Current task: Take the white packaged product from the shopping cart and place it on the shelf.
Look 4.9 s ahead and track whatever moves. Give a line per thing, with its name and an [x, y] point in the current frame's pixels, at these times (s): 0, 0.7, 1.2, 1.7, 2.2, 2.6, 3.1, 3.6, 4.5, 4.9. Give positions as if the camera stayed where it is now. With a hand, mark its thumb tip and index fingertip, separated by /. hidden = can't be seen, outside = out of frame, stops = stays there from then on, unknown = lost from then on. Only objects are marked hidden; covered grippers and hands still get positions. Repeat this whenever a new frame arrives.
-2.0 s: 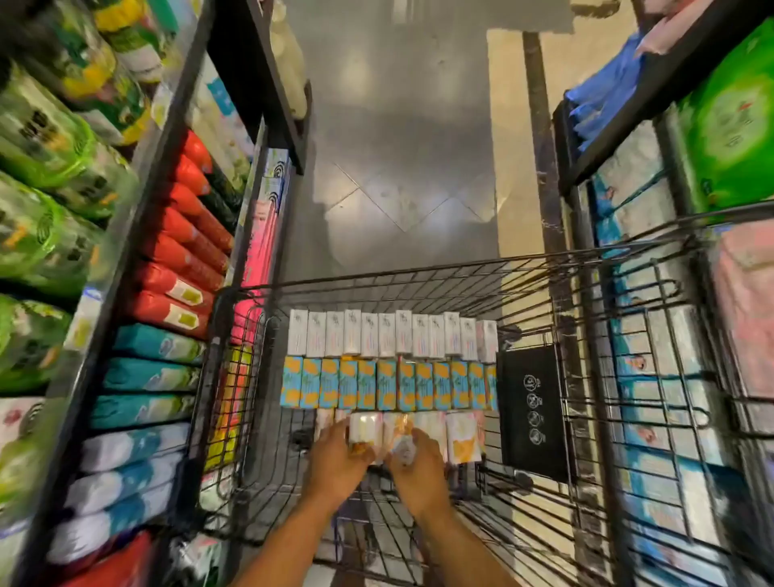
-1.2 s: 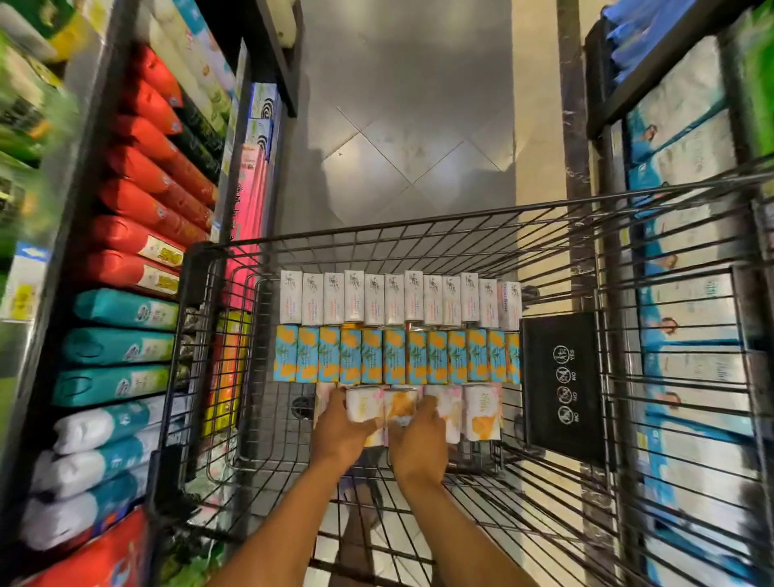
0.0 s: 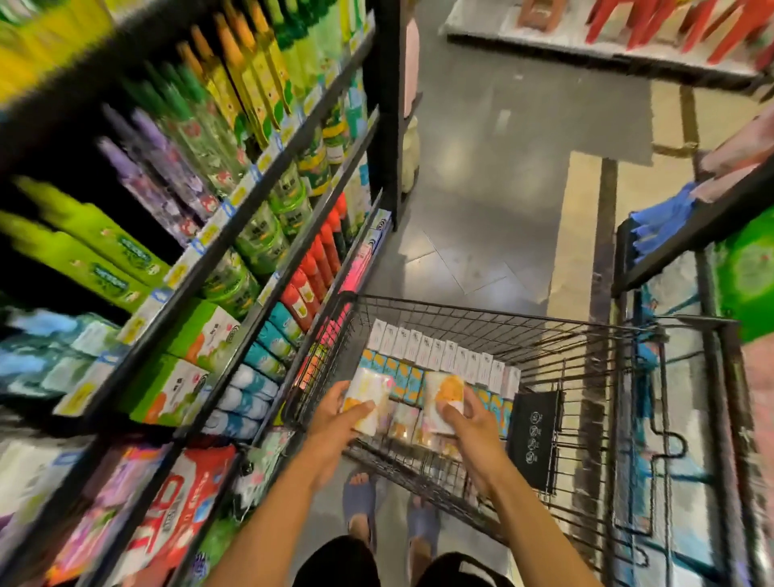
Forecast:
white and orange soap bar: [445, 402] [290, 448] outside outside outside outside outside outside outside outside
white and orange soap bar: [366, 399] [174, 535] outside outside outside outside outside outside outside outside
left hand: [376, 404]/[361, 386] [180, 541]/[158, 519] outside outside outside outside outside outside outside outside
right hand: [434, 405]/[442, 385] [294, 473]/[286, 437] outside outside outside outside outside outside outside outside

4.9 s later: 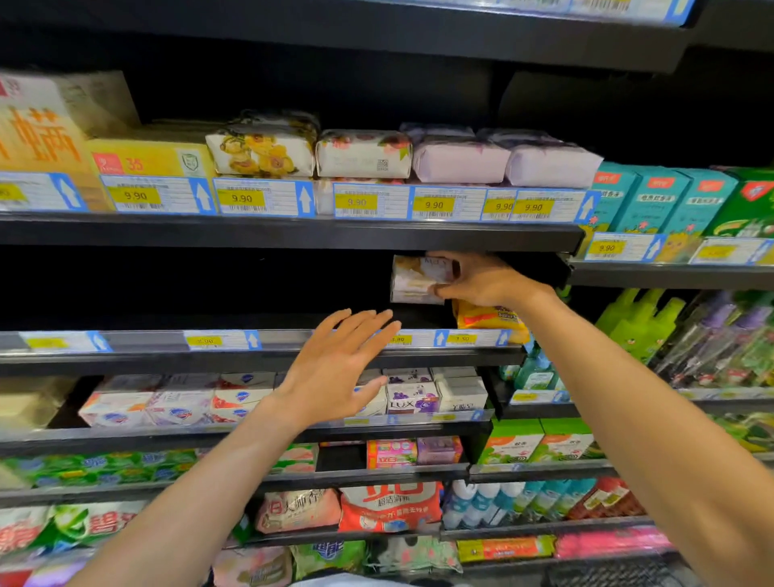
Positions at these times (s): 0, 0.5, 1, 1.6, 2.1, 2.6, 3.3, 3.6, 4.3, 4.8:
left hand: [385, 376]/[392, 320] [385, 375]/[391, 322] [385, 374]/[391, 321] [384, 374]/[394, 320] [527, 493]/[548, 442] outside outside outside outside outside
right hand: [429, 290]/[428, 253] [424, 298]/[418, 259] [425, 295]/[430, 272] [431, 301]/[439, 256] [630, 506]/[686, 466] outside outside outside outside outside

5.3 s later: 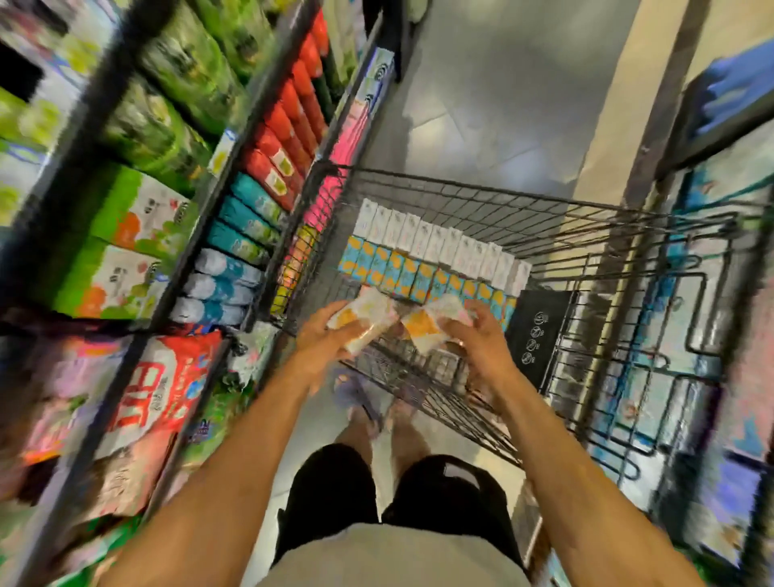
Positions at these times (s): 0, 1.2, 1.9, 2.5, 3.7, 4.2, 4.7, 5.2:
white and orange soap bar: [435, 323] outside outside outside outside stops
white and orange soap bar: [363, 318] outside outside outside outside outside outside outside
left hand: [364, 324]/[355, 308] outside outside outside outside outside outside outside
right hand: [438, 320]/[453, 309] outside outside outside outside outside outside outside

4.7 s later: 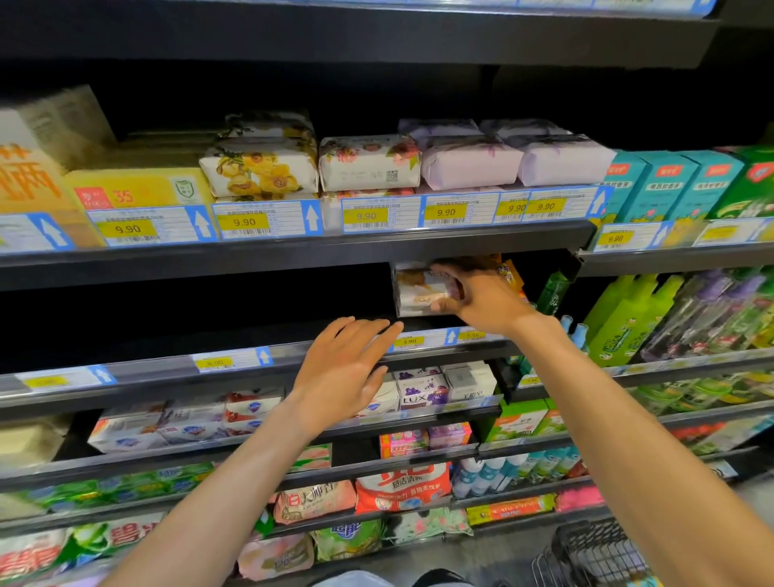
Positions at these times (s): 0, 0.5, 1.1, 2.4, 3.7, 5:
left hand: [383, 366]/[393, 322] [383, 368]/[390, 323] [385, 370]/[393, 323] outside outside outside/[688, 564]
right hand: [431, 304]/[431, 268] [429, 304]/[422, 263] [434, 305]/[425, 260] outside outside outside

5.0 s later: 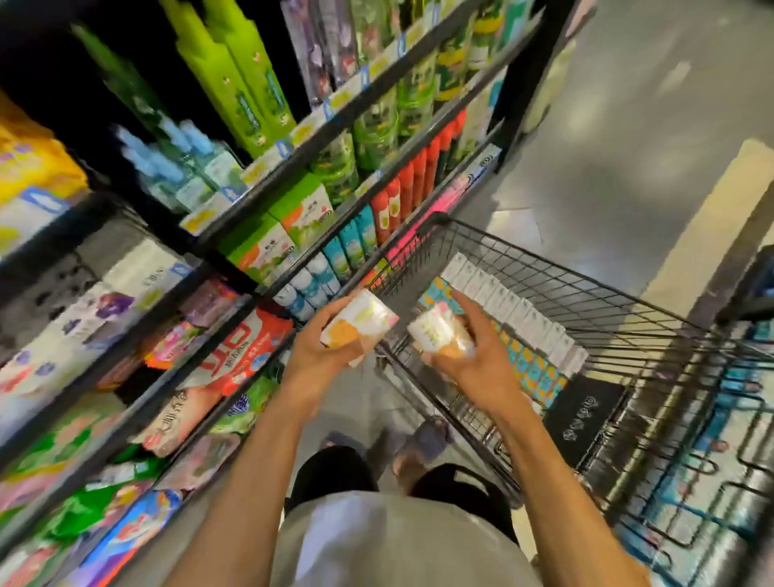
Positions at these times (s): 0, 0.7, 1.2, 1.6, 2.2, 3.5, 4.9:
white and orange soap bar: [440, 334] [179, 405] outside outside outside outside outside
white and orange soap bar: [359, 324] outside outside outside outside outside outside
left hand: [371, 342]/[358, 303] [40, 471]/outside outside outside outside outside outside
right hand: [422, 362]/[445, 298] [156, 389]/[151, 364] outside outside outside outside outside

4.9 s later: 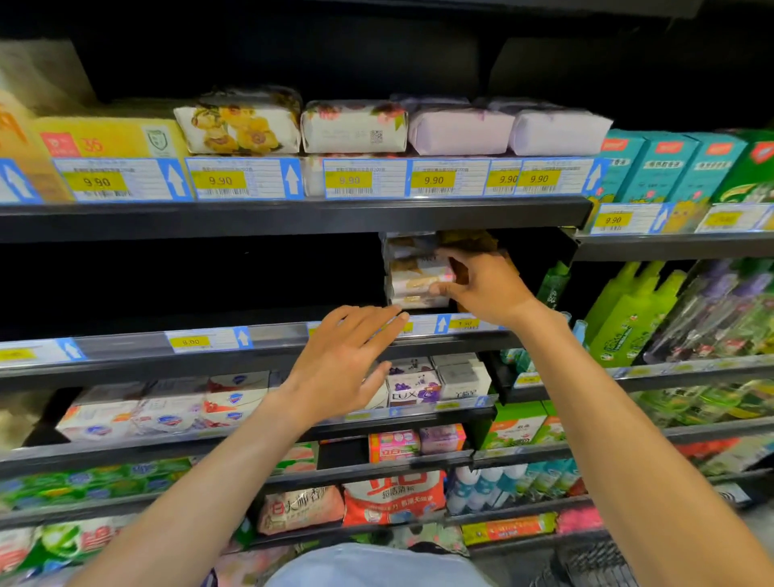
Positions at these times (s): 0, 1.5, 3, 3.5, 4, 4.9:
left hand: [387, 362]/[399, 315] outside outside outside outside outside
right hand: [429, 285]/[438, 251] outside outside outside outside outside

